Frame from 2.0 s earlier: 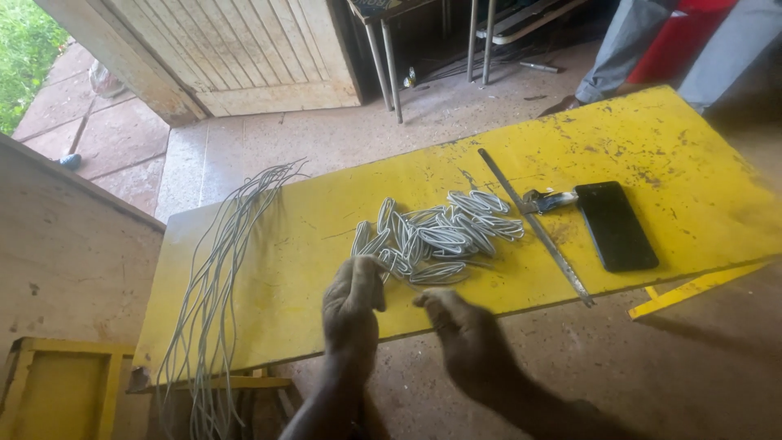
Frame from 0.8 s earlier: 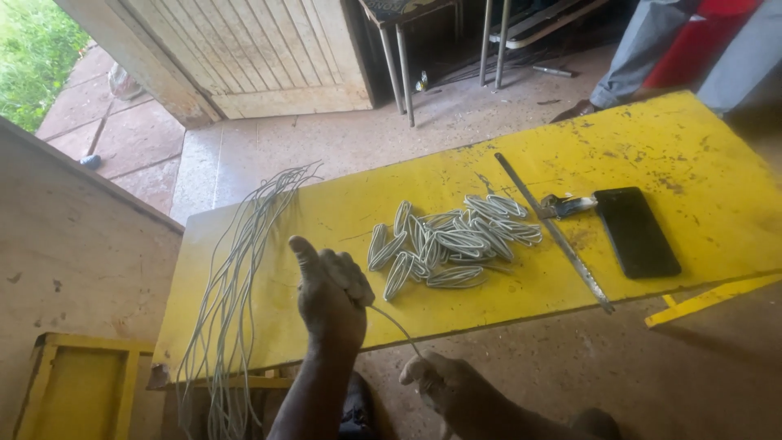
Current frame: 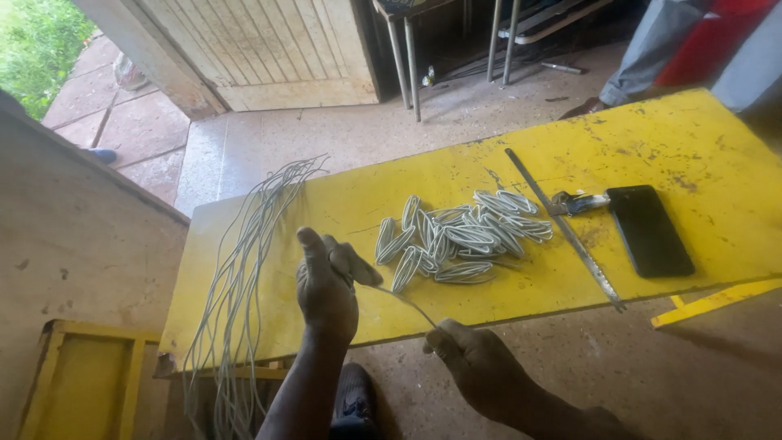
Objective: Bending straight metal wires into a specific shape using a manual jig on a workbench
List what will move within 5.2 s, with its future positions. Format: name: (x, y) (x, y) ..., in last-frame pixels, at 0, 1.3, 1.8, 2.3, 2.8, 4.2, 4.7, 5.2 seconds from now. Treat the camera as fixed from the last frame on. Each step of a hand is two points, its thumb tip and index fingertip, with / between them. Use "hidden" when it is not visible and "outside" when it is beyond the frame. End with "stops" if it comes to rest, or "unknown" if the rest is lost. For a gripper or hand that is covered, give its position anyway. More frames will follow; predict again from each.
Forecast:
grey metal wire: (373, 287) (378, 252) (350, 277) (359, 292) (364, 273) (388, 271) (378, 289) (391, 309)
left hand: (300, 238)/(358, 276) (374, 262)/(379, 259) (322, 245)/(361, 252) (311, 237)/(364, 266) (341, 241)/(354, 242) (377, 244)/(415, 267) (345, 241)/(395, 274) (317, 243)/(377, 289)
right hand: (434, 332)/(428, 357) (493, 272)/(489, 291) (406, 373)/(398, 380) (414, 357)/(427, 376) (448, 318)/(442, 309) (450, 307)/(443, 320) (446, 312)/(435, 287) (412, 372)/(398, 377)

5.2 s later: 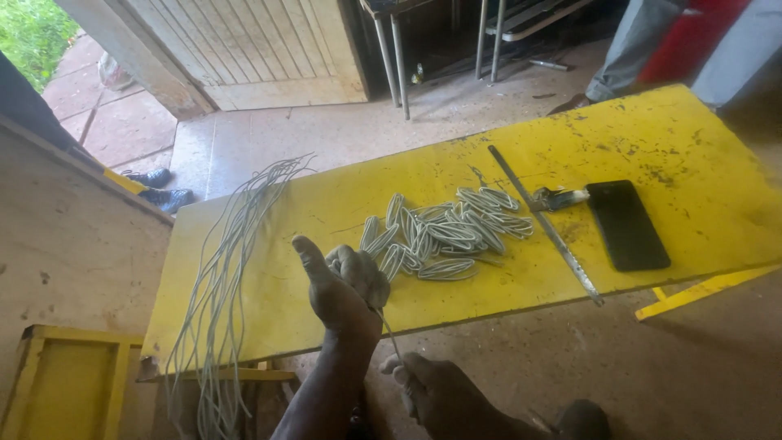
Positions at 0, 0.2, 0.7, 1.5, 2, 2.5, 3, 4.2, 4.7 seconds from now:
grey metal wire: (376, 308) (353, 282) (391, 292) (407, 272) (362, 288) (375, 287) (420, 288) (408, 308) (415, 313)
left hand: (300, 244)/(360, 289) (314, 237)/(338, 278) (396, 309)/(389, 309) (386, 256)/(415, 278) (324, 247)/(378, 280) (360, 252)/(379, 275) (425, 297)/(419, 311) (390, 258)/(431, 288) (397, 254)/(416, 299)
right hand: (398, 370)/(385, 376) (419, 329)/(405, 346) (454, 292)/(462, 298) (436, 305)/(433, 334) (427, 314)/(429, 362) (438, 308)/(429, 318) (470, 276)/(467, 269) (440, 310)/(435, 346) (417, 371)/(440, 365)

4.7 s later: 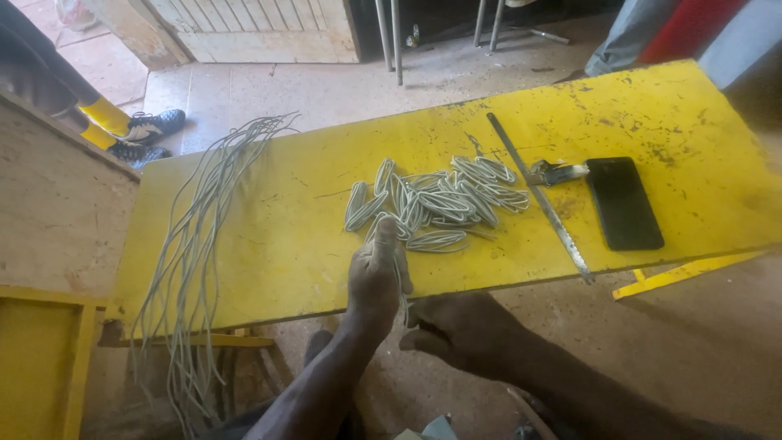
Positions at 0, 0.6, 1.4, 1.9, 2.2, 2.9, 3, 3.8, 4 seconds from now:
grey metal wire: (401, 284) (394, 282) (385, 287) (425, 298) (397, 255) (430, 230) stops
grey metal wire: hidden hidden hidden hidden hidden hidden hidden (204, 228) (224, 216)
left hand: (385, 222)/(403, 270) (386, 223)/(395, 257) (386, 249)/(408, 294) (443, 307)/(426, 302) (417, 227)/(410, 255) (418, 235)/(417, 232) (412, 234)/(408, 227) (205, 239)/(212, 237) (221, 222)/(229, 217)
right hand: (400, 342)/(424, 337) (390, 348)/(405, 328) (409, 310)/(423, 314) (418, 305)/(448, 302) (454, 246)/(451, 274) (433, 272)/(449, 289) (434, 274)/(441, 278) (453, 264)/(459, 275) (452, 264)/(458, 274)

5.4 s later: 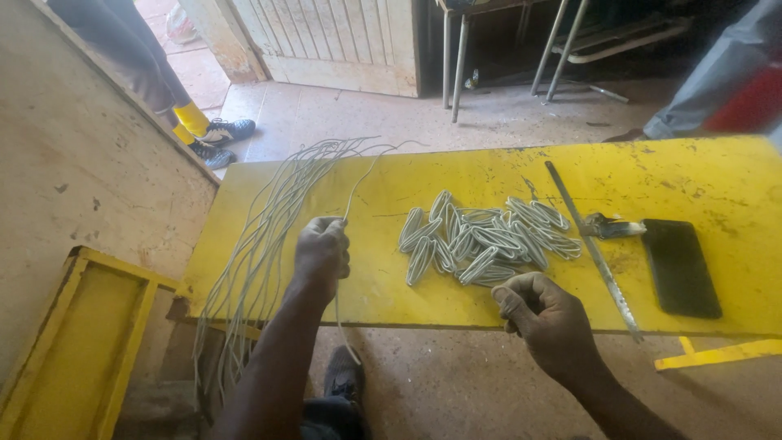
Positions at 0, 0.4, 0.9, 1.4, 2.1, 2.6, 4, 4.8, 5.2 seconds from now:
grey metal wire: (342, 227) (343, 220) (352, 223) (430, 246) (528, 251) (488, 308) (486, 279) (563, 248) (562, 252)
left hand: (338, 224)/(346, 224) (337, 219)/(343, 226) (348, 235)/(347, 248) (440, 282)/(441, 255) (447, 290)/(475, 273) (465, 307)/(468, 289) (447, 272)/(454, 268) (291, 213)/(328, 196) (314, 219)/(355, 208)
right hand: (499, 296)/(500, 303) (499, 294)/(500, 305) (494, 296)/(497, 307) (499, 292)/(500, 302) (556, 304)/(576, 317) (490, 321)/(519, 329) (509, 294)/(506, 283) (563, 252)/(541, 248) (563, 256)/(543, 253)

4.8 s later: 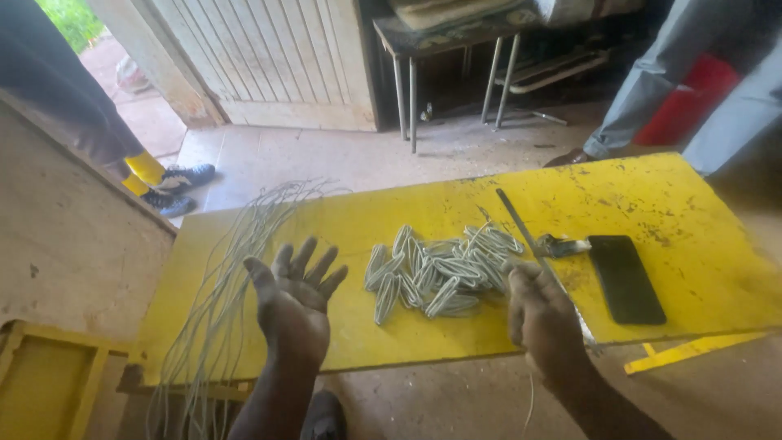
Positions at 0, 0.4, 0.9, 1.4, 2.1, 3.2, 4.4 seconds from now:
grey metal wire: (518, 271) (518, 275) (462, 312) (421, 324) (417, 350) (408, 330) (404, 304)
left hand: (248, 265)/(288, 243) (273, 269)/(317, 251) (303, 264)/(374, 250) (373, 281)/(425, 323) (365, 281)/(410, 331) (383, 335)/(392, 328) (381, 292)/(405, 298)
right hand: (519, 276)/(499, 273) (520, 279)/(502, 277) (467, 318)/(451, 317) (448, 334)/(432, 350) (421, 366)/(406, 391) (428, 352)/(421, 341) (427, 353)/(420, 315)

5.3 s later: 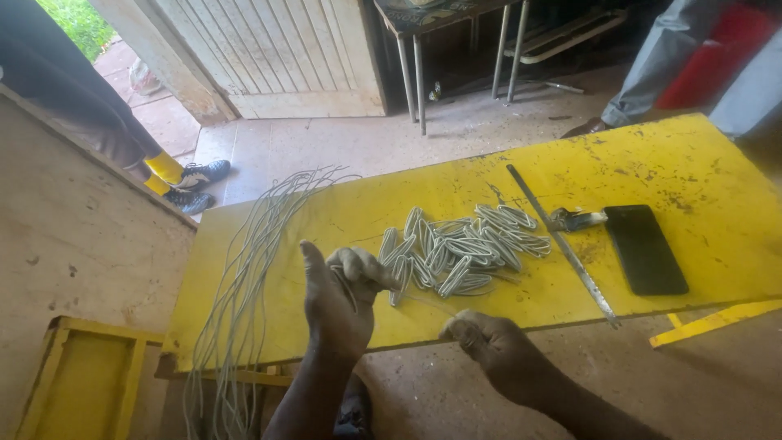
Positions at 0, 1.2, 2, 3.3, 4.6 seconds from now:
grey metal wire: (413, 298) (425, 281) (406, 271) (404, 284) (400, 282)
left hand: (302, 247)/(358, 280) (394, 290)/(401, 287) (379, 261)/(404, 272) (386, 264)/(391, 270) (382, 264)/(423, 283)
right hand: (455, 325)/(440, 343) (497, 298)/(489, 276) (446, 331)/(434, 303) (460, 324)/(447, 295) (457, 305)/(465, 346)

